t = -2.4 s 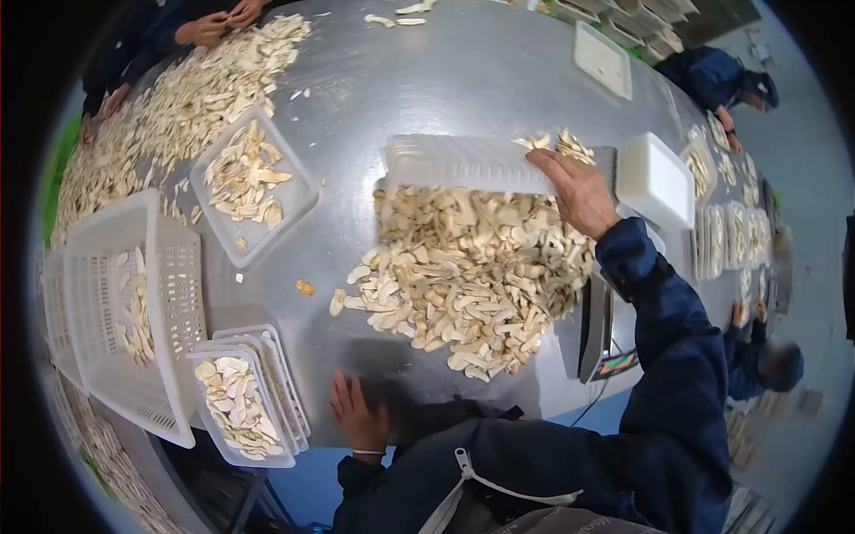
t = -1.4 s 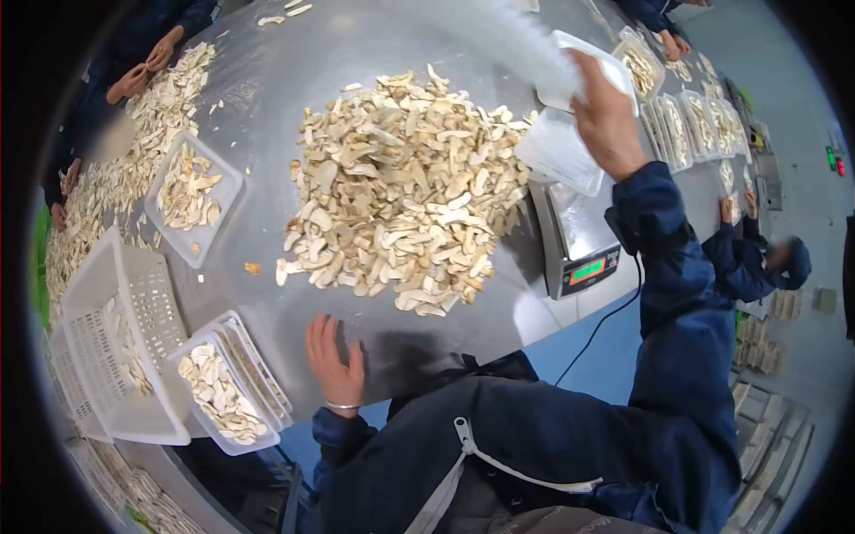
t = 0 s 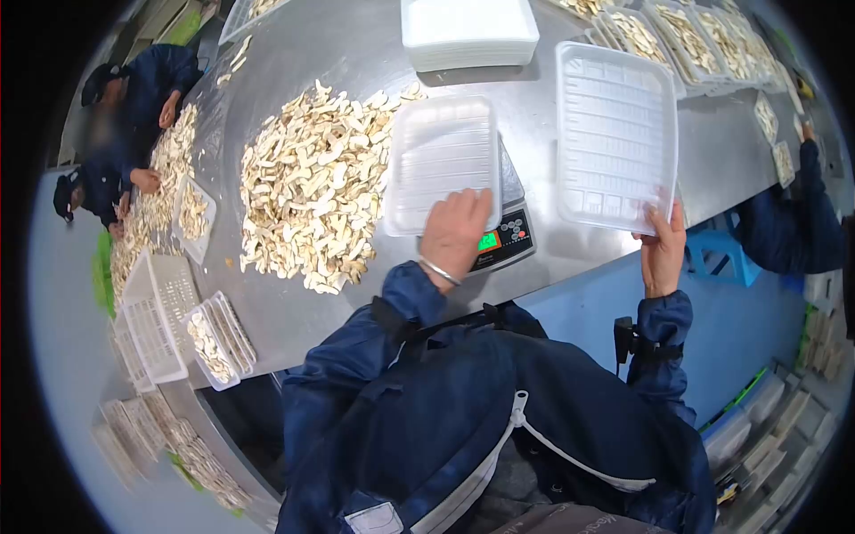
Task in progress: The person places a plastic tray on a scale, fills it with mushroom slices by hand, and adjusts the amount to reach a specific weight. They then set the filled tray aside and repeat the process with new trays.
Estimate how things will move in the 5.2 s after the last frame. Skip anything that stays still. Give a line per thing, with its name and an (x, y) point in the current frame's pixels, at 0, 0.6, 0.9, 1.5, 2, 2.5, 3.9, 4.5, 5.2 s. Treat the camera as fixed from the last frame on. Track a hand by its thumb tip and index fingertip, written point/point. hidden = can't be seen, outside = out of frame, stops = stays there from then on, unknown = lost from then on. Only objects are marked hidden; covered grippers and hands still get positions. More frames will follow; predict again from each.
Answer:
clear ribbed plastic tray: (616, 138) (583, 104) (538, 100) (444, 166) stops
clear ribbed plastic tray: (444, 163) (463, 159) (461, 164) (445, 170) (452, 173) stops
clear ribbed plastic tray: (210, 347) (210, 347) (210, 347) (210, 347) (210, 347) (210, 347) (212, 345) (206, 346) (402, 209)
portion of flat mushroom slices: (208, 346) (208, 346) (208, 346) (208, 346) (208, 346) (208, 346) (212, 344) (206, 344) (419, 203)
left hand: (478, 221)/(487, 196) (416, 218)/(401, 227) (426, 228)/(426, 249) (425, 237)/(435, 250) (377, 287)/(397, 303) (334, 318)/(357, 327) (229, 377)/(238, 384) (220, 382)/(222, 381) (340, 270)/(335, 259)
right hand: (654, 206)/(656, 188) (663, 124)/(653, 111) (628, 101)/(616, 90) (483, 94)/(481, 87) (522, 224)/(523, 194) (520, 222)/(524, 190) (553, 215)/(553, 199) (555, 213)/(553, 198) (512, 153)/(501, 151)

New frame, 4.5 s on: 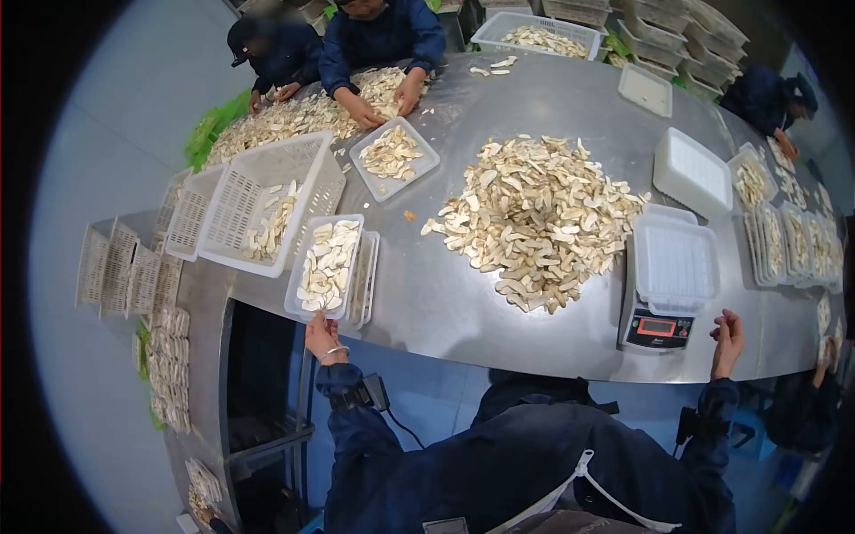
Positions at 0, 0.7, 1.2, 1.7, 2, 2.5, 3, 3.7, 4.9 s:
clear ribbed plastic tray: (676, 262) (676, 262) (676, 262) (676, 262) (676, 262) (681, 255) (672, 265) (675, 265) (653, 250)
clear ribbed plastic tray: (669, 264) (669, 264) (669, 264) (669, 264) (669, 264) (669, 264) (667, 259) (694, 258) (680, 267)
clear ribbed plastic tray: (326, 267) (676, 269) (689, 223) (694, 200) (716, 166) (709, 168) stops
portion of flat mushroom slices: (327, 266) (673, 274) (690, 229) (680, 262) (680, 262) (679, 250) (667, 261) (668, 260) (642, 249)
left hand: (317, 311)/(318, 313) (622, 284)/(619, 275) (659, 220)/(649, 215) (645, 230)/(634, 220) (621, 261)/(609, 250) (626, 265)/(620, 256) (613, 283)/(606, 273) (625, 275)/(621, 267) (488, 221)/(484, 170)
right hand: (722, 321)/(722, 312) (735, 270)/(727, 267) (736, 245)/(739, 240) (740, 236)/(745, 233) (746, 194)/(743, 195) (731, 270)/(726, 264) (698, 278)/(699, 270) (720, 230)/(714, 218) (576, 227)/(603, 198)

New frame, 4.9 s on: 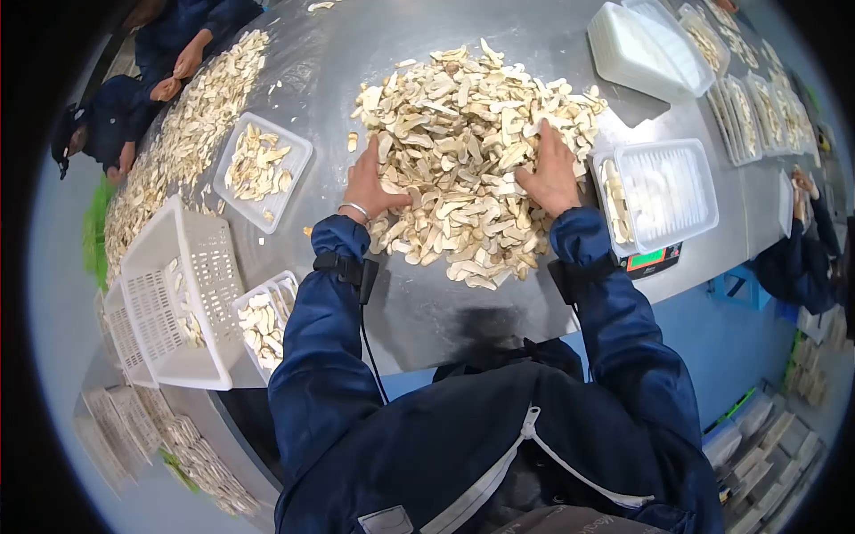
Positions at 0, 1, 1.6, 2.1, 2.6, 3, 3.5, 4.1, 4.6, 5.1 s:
handful of mushroom slices: (454, 167) (433, 176) (633, 188) (682, 191) (687, 196) (687, 196) (687, 196) (687, 196) (663, 187) (641, 180)
left hand: (407, 199)/(373, 136) (441, 214)/(408, 155) (628, 230)/(614, 149) (666, 214)/(682, 179) (675, 187)/(677, 162) (685, 218)/(687, 185) (662, 236)/(663, 204) (665, 227)/(661, 208) (668, 186)/(673, 170) (578, 156)/(570, 143)
right hand: (523, 169)/(549, 121) (464, 208)/(451, 155) (653, 223)/(667, 166) (714, 199)/(707, 176) (751, 213)/(748, 189) (758, 227)/(753, 202) (752, 224)/(745, 206) (735, 174)/(734, 151) (704, 177)/(696, 156) (741, 199)/(739, 183)

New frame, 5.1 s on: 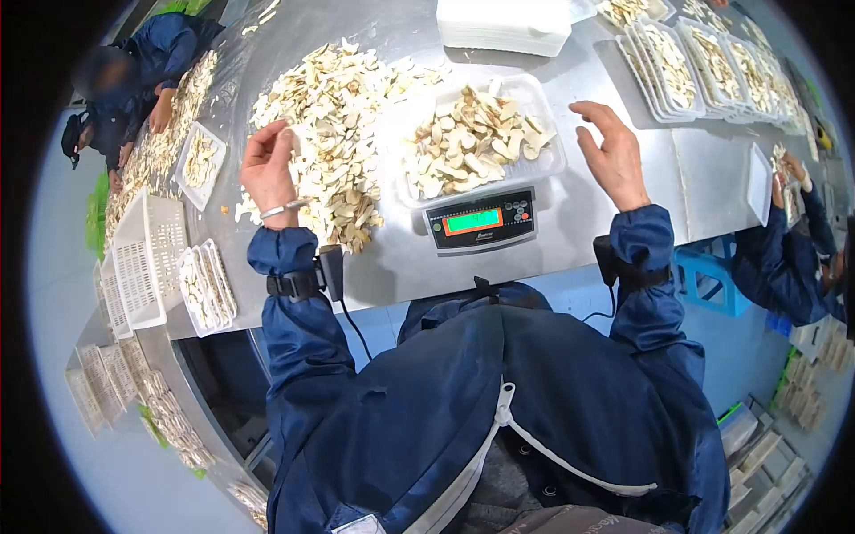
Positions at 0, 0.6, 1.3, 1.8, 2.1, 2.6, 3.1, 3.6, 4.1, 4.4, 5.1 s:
handful of mushroom slices: (473, 139) (473, 139) (473, 139) (473, 139) (473, 139) (473, 139) (473, 139) (487, 157) (466, 149) stops
left hand: (286, 132)/(282, 123) (244, 171)/(242, 163) (395, 168)/(394, 158) (442, 176)/(447, 165) (342, 143)/(346, 134) (341, 178)/(352, 178) (363, 111)/(367, 92) (514, 124)/(518, 101) (372, 160)/(357, 138) (384, 182)/(368, 160) (383, 174)/(379, 150)
right hand: (584, 130)/(578, 110) (607, 163)/(600, 145) (602, 163)/(595, 152) (613, 172)/(608, 163) (605, 166)/(598, 157) (611, 175)/(605, 165) (604, 178)/(604, 159) (562, 146)/(558, 137) (550, 140)/(548, 123) (549, 135)/(548, 119) (551, 170)/(545, 166)

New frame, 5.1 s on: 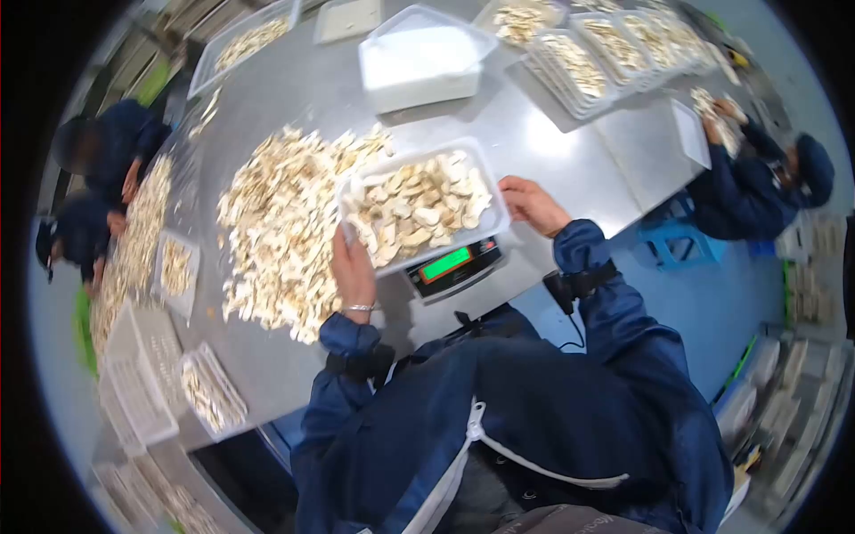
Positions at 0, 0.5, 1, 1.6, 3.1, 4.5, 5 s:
clear ribbed plastic tray: (422, 210) (541, 123) (590, 55) (597, 53) hidden hidden hidden
clear ribbed plastic tray: (421, 203) (532, 119) (585, 50) stops
clear ribbed plastic tray: (430, 43) (430, 43) (430, 43) (430, 43) (423, 191) stops
clear ribbed plastic tray: (691, 133) (691, 133) (691, 133) (692, 132) (485, 107) (408, 192) (408, 192)
handful of mushroom slices: (418, 204) (524, 120) (583, 48) stops
left hand: (356, 243)/(346, 223) (378, 193)/(379, 174) (467, 181)/(454, 168) (475, 112)/(460, 96) (407, 252)/(416, 258) (345, 356)/(360, 360) (312, 381)/(325, 381)
right hand: (498, 196)/(493, 195) (598, 161)/(596, 159) (605, 89)/(606, 90) (675, 144)/(685, 137) (570, 140)/(565, 132) (486, 235)/(485, 211) (485, 233)/(484, 207)

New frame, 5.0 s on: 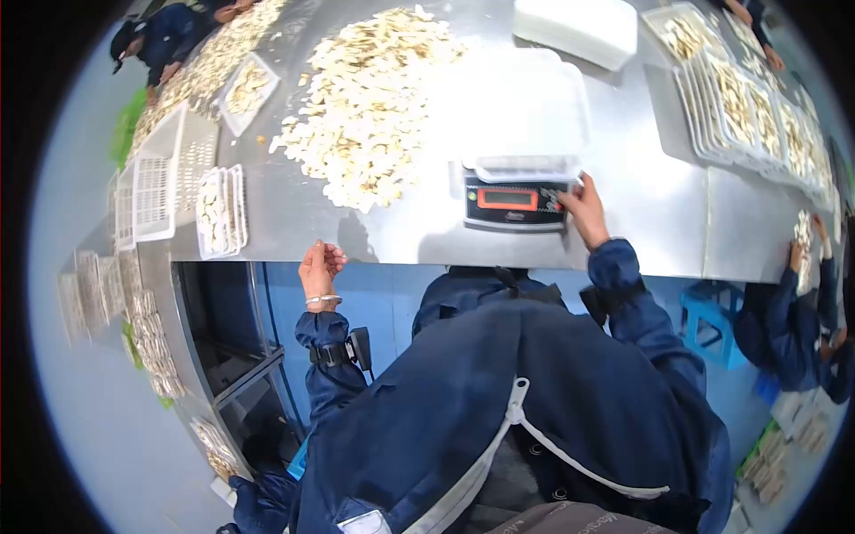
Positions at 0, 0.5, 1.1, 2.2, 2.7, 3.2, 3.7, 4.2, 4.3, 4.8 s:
clear ribbed plastic tray: (521, 117) (521, 117) (521, 117) (521, 117) (521, 117) (521, 117) (521, 117) (574, 115) (626, 106) (525, 117)
clear ribbed plastic tray: (508, 107) (508, 107) (508, 107) (508, 107) (508, 107) (508, 107) (487, 105) (468, 109) (480, 122) (505, 124)
clear ribbed plastic tray: (211, 212) (208, 220) (212, 215) (502, 55) (496, 72) (601, 5) stops
portion of flat mushroom slices: (210, 212) (206, 219) (210, 215) (518, 58) (514, 111) (514, 111) (496, 109) (462, 110) (467, 116) (494, 123)
left hand: (320, 240)/(333, 247) (221, 263)/(230, 266) (219, 249)/(222, 253) (419, 92)/(413, 84) (392, 86)/(411, 78) (432, 133)/(417, 126) (413, 136)/(418, 133) (400, 148)/(406, 148) (407, 149)/(411, 150) (421, 140)/(419, 139)
right hand: (561, 195)/(572, 171) (627, 194)/(633, 184) (620, 187)/(631, 177) (595, 88)/(601, 84) (593, 79)/(598, 72) (642, 38)/(635, 40) (601, 137)/(601, 126) (624, 125)/(625, 117) (681, 120)/(683, 109) (562, 71)/(551, 65)

